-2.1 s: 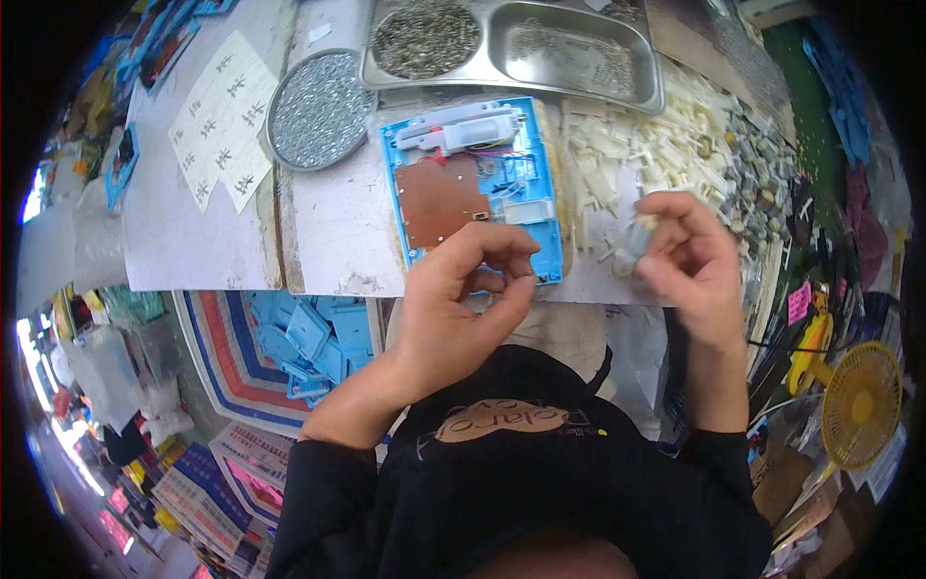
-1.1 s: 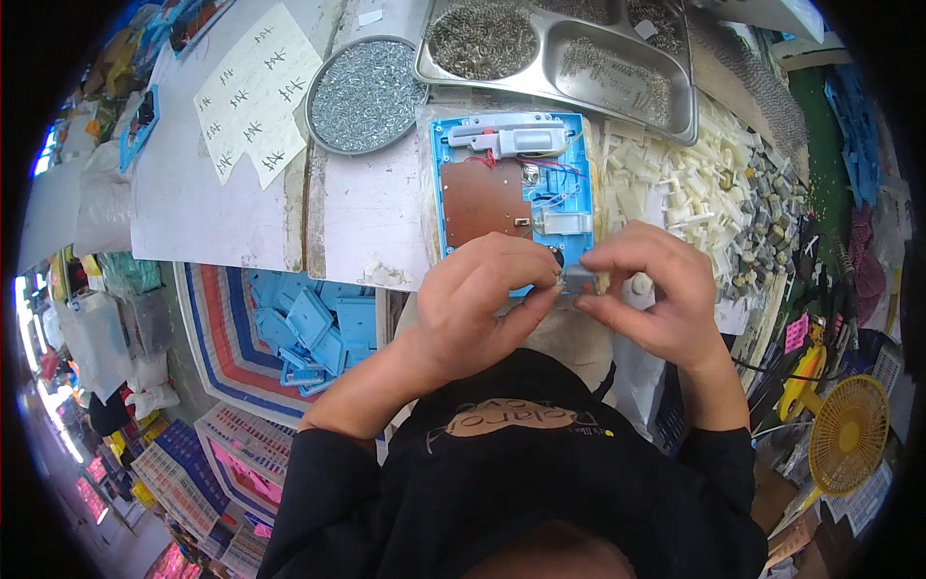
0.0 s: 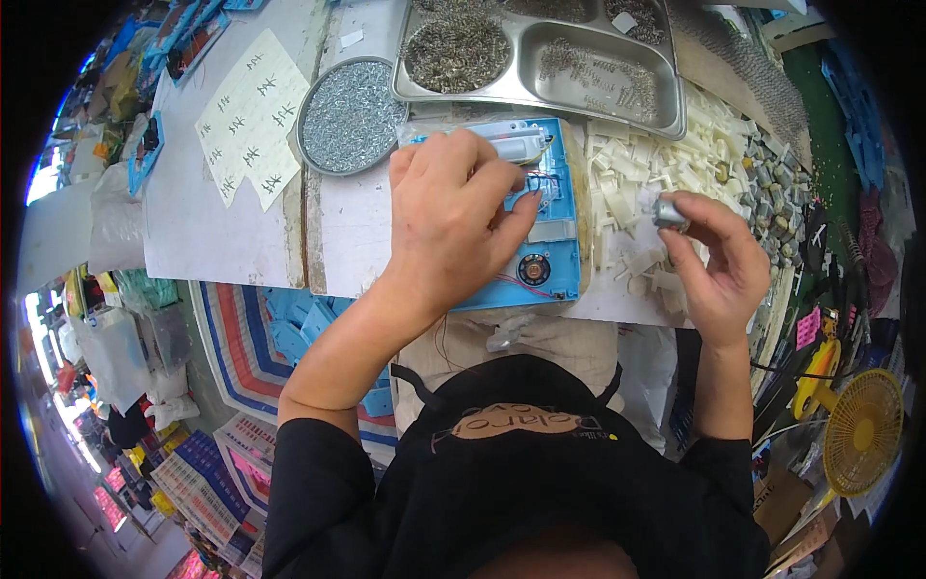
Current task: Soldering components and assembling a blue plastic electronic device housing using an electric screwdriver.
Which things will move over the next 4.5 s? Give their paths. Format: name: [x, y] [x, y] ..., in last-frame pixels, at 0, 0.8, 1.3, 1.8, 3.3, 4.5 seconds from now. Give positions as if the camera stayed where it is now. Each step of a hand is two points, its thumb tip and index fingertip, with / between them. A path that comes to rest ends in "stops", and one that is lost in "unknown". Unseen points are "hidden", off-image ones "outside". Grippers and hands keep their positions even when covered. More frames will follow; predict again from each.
small silver motor: [670, 214] [553, 185] [553, 189] hidden hidden [552, 187]
left hand: [525, 209]/[519, 183] [505, 269]/[518, 247] [496, 200]/[500, 188] [493, 207]/[498, 185] [514, 199]/[518, 164] [518, 196]/[512, 187]
right hand: [666, 235]/[680, 201] [566, 198]/[566, 173] [565, 205]/[564, 170] [527, 223]/[521, 206] [539, 186]/[541, 172] [873, 355]/[868, 325]

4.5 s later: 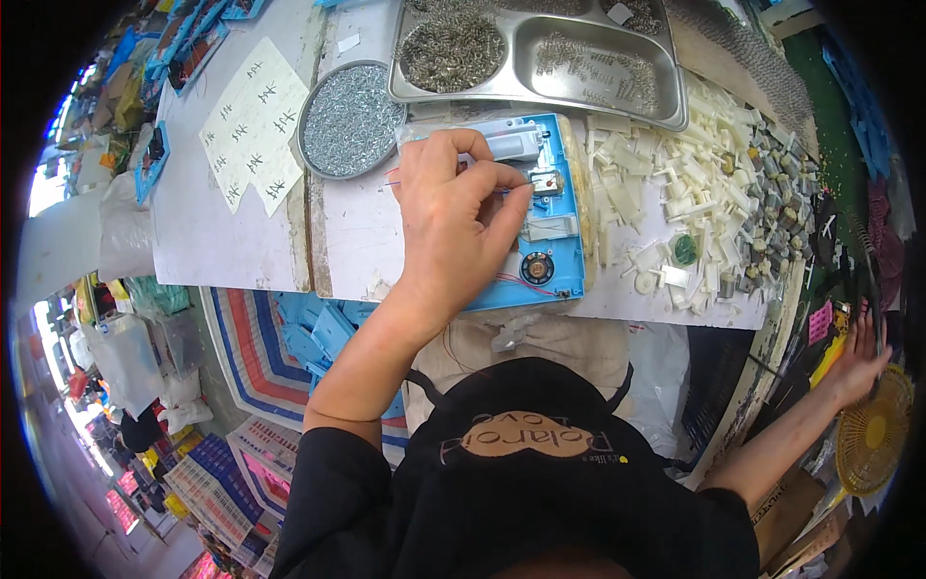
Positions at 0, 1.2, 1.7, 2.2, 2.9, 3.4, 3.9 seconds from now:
black soldering iron: hidden [666, 250] [680, 252] [681, 252] [687, 254] [674, 260] [668, 260]
left hand: [519, 194]/[513, 185] [532, 186]/[536, 173] [534, 184]/[536, 174] [535, 185]/[536, 173] [531, 185]/[533, 173] [542, 202]/[541, 192] [544, 203]/[539, 191]
right hand: [886, 350]/[881, 320] [663, 265]/[669, 234] [679, 270]/[686, 237] [679, 273]/[688, 240] [687, 275]/[695, 242] [674, 280]/[679, 246] [666, 280]/[675, 248]

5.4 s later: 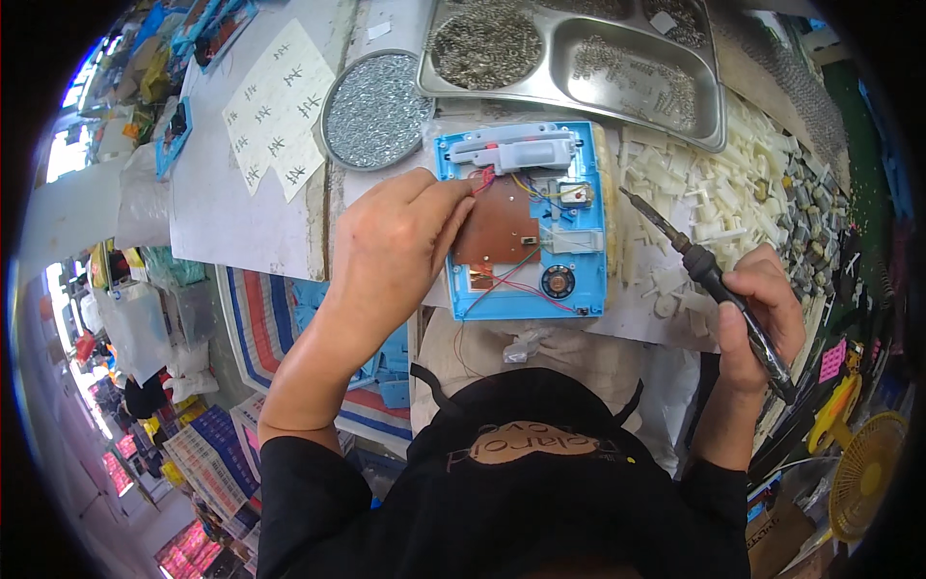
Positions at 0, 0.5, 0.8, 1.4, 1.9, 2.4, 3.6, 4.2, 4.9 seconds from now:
black soldering iron: [718, 285] [651, 186] [568, 133] [652, 204] [639, 273] [631, 272] [641, 256] [641, 253] [685, 282]
left hand: [465, 202]/[463, 196] [526, 187]/[523, 182] [525, 191]/[523, 181] [522, 195]/[510, 193] [514, 189]/[500, 191] [515, 188]/[502, 189] stops
right hand: [719, 310]/[730, 276] [623, 235]/[644, 160] [547, 185]/[544, 103] [617, 228]/[646, 184] [618, 278]/[636, 251] [620, 272]/[616, 258] [625, 259]/[629, 233] [625, 263]/[633, 234] [665, 292]/[686, 266]

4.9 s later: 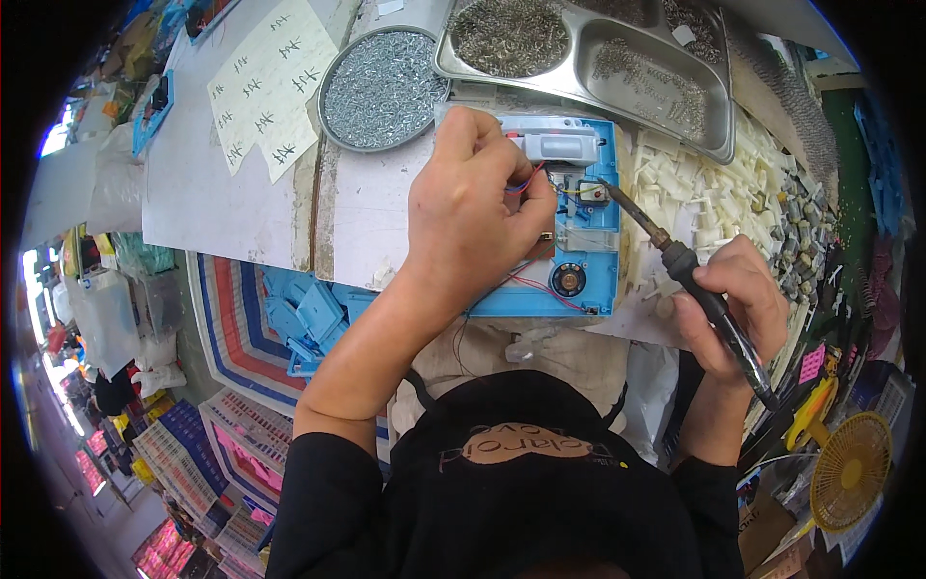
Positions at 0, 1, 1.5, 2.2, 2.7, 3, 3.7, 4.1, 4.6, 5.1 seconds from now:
black soldering iron: [697, 287] [636, 198] [707, 322] [684, 308] [679, 307] [676, 305] [704, 317] [685, 313] [685, 315] [698, 316]
left hand: [536, 181]/[520, 176] [574, 229]/[571, 214] [542, 263]/[550, 251] [549, 255]/[556, 245] [551, 256]/[555, 247] [554, 257]/[555, 248] [553, 264]/[557, 255] [551, 265]/[556, 257] [550, 264]/[553, 259] [552, 269]/[567, 257]
right hand: [676, 295]/[702, 271] [605, 224]/[620, 164] [697, 345]/[704, 320] [677, 330]/[681, 305] [671, 325]/[673, 300] [670, 323]/[672, 301] [691, 339]/[697, 311] [673, 332]/[679, 308] [674, 332]/[677, 308] [685, 335]/[692, 308]

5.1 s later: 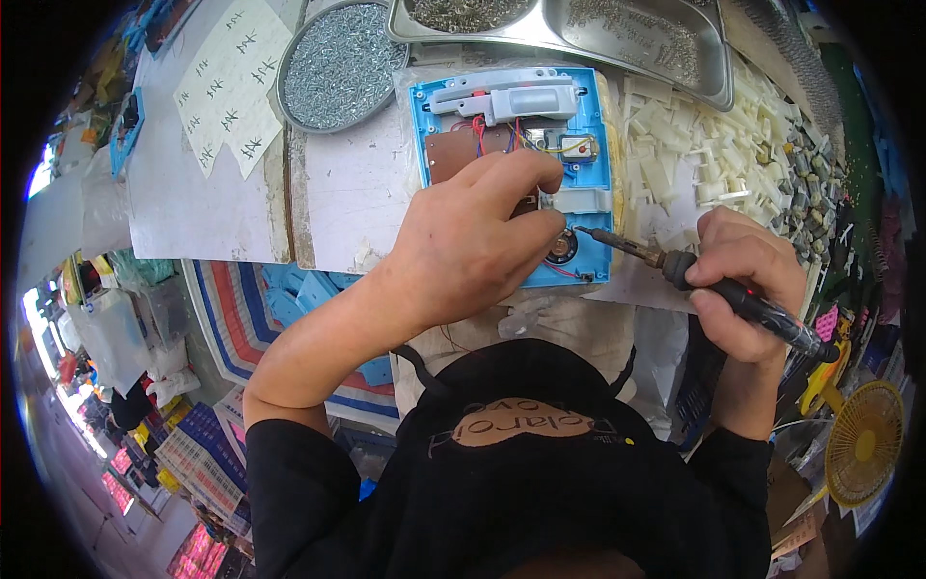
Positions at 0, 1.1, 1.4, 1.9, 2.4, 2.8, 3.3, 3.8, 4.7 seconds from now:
black soldering iron: [706, 281] [692, 282] [692, 283] [754, 309] [754, 307] [752, 305] [766, 313] [861, 359] hidden
left hand: [541, 234]/[555, 220] [534, 245]/[541, 231] [536, 243]/[544, 229] [534, 254]/[562, 235] [536, 263]/[568, 240] [527, 267]/[562, 246] [493, 247]/[525, 222] [483, 216]/[510, 201] [508, 245]/[541, 218]
right hand: [693, 302]/[699, 272] [678, 294]/[681, 274] [680, 297]/[683, 274] [742, 330]/[752, 297] [742, 332]/[754, 298] [739, 345]/[756, 302] [762, 346]/[774, 308] [865, 375]/[869, 364] [603, 271]/[620, 254]

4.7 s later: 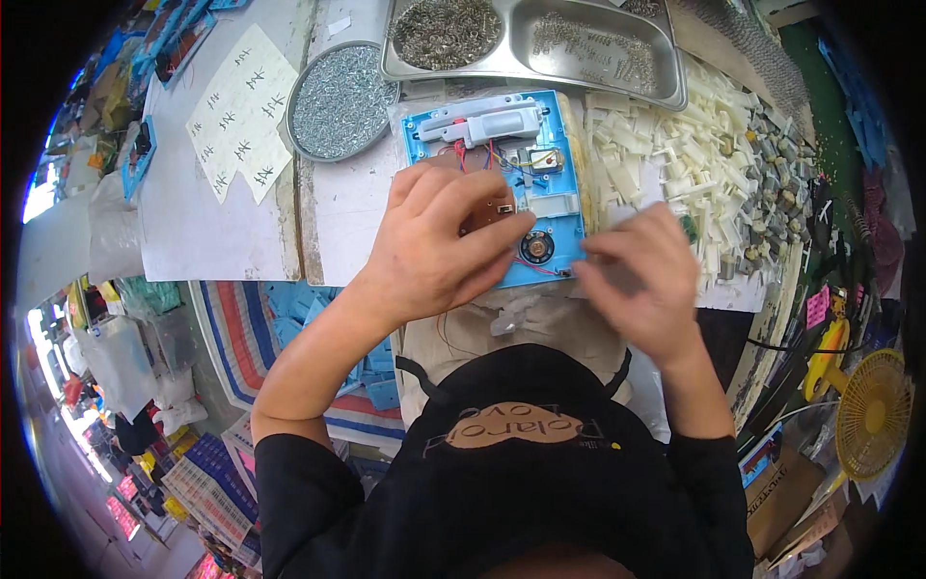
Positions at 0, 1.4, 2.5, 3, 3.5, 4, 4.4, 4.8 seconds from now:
left hand: [494, 253]/[520, 225] [522, 185]/[540, 153] [526, 193]/[542, 156] [530, 202]/[560, 169] [530, 176]/[536, 149] [538, 155]/[545, 136] [522, 170]/[533, 153] [510, 191]/[522, 172]
right hand: [582, 269]/[594, 251] [570, 158]/[592, 151] [577, 165]/[592, 165] [586, 191]/[586, 174] [575, 164]/[586, 168] [559, 169]/[574, 166] [809, 59]/[806, 62] unknown

